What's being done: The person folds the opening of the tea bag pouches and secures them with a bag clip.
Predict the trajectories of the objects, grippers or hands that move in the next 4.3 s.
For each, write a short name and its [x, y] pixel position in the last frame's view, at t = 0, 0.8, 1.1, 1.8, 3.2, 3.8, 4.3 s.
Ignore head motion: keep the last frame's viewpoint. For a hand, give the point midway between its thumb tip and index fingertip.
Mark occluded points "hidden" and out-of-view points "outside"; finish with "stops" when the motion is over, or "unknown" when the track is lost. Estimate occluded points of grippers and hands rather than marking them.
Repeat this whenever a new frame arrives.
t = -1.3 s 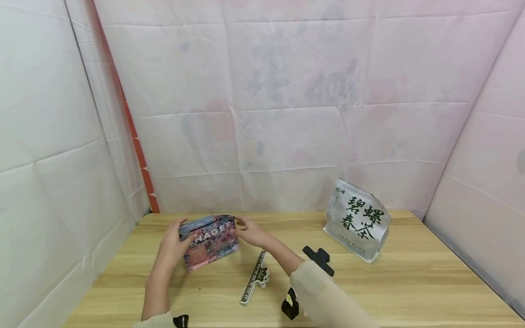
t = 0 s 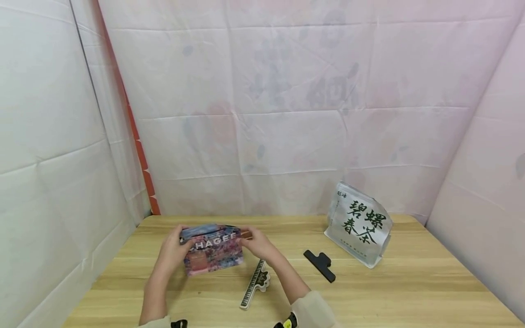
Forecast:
colorful CHAGEE tea pouch: [212, 250] [216, 251] [216, 251] [220, 251] stops
left hand: [197, 238] [201, 238] [201, 237] [206, 235] [232, 238] stops
right hand: [244, 238] [250, 241] [249, 242] [254, 243] [247, 244] [247, 237] [245, 239]

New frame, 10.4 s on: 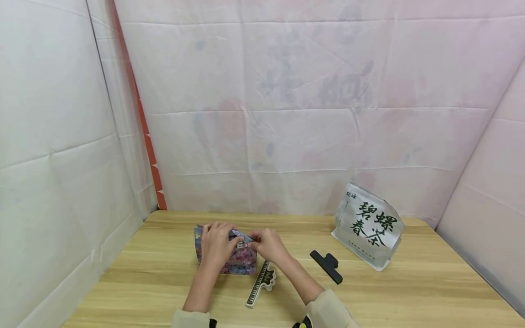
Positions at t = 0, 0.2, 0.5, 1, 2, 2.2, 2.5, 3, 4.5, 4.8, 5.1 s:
piano-key patterned bag clip: [261, 282] [261, 282] [261, 282] [261, 282] [261, 282] [261, 282] [261, 282] [261, 282] [261, 282] [260, 280] [267, 273]
right hand: [253, 246] [253, 246] [253, 245] [254, 246] [253, 246] [254, 246] [254, 245] [254, 246] [276, 268] [276, 285] [280, 269]

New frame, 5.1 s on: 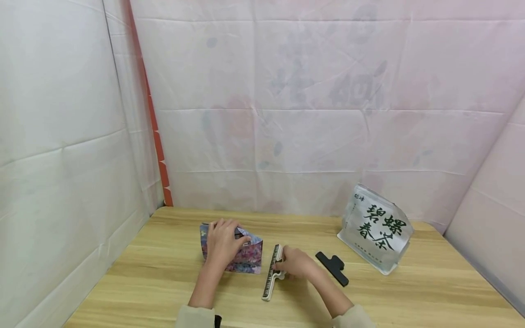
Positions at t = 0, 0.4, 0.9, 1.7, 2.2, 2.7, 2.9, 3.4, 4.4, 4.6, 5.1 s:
piano-key patterned bag clip: [273, 272] [283, 260] [285, 239] [280, 226] [274, 219] [269, 217] [267, 217] [259, 220] [254, 226] [255, 224] [255, 222]
left hand: [254, 237] [254, 237] [254, 237] [254, 237] [254, 237] [254, 237] [254, 237] [253, 237] [223, 232] [225, 232] [228, 232]
right hand: [286, 269] [293, 257] [298, 237] [296, 224] [290, 219] [284, 216] [284, 216] [275, 219] [269, 226] [272, 223] [271, 221]

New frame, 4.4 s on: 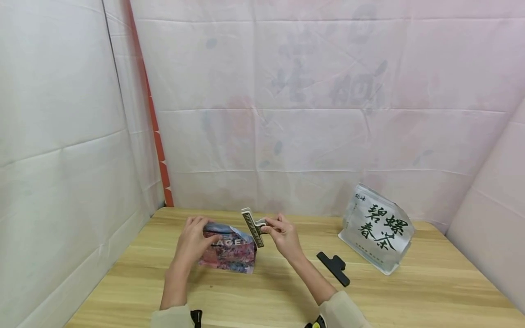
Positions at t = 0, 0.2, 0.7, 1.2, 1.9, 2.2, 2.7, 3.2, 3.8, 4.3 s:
piano-key patterned bag clip: [254, 227] [256, 224] [256, 223] [258, 219] [249, 227] [245, 228] [239, 229] stops
left hand: [224, 233] [226, 233] [228, 233] [233, 234] [234, 234] [233, 234] [232, 232] [232, 232] [232, 222] [257, 220]
right hand: [270, 226] [273, 224] [272, 221] [276, 216] [263, 226] [257, 227] [249, 228] [249, 228] [259, 225] [306, 217]

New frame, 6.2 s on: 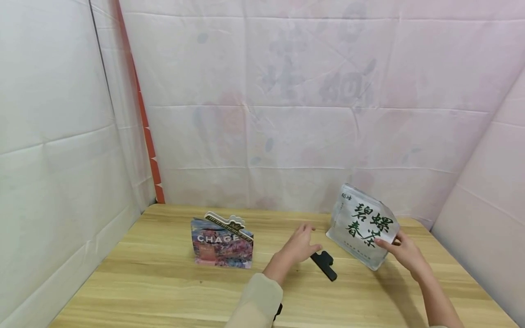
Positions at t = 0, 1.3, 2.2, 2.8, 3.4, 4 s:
silver tea pouch with green characters: [364, 227] [368, 234] [345, 225] [323, 220] [306, 219] [295, 219]
left hand: [330, 240] [354, 237] [332, 231] [310, 225] [294, 219] [284, 219]
right hand: [392, 237] [402, 248] [373, 235] [351, 229] [334, 227] [324, 227]

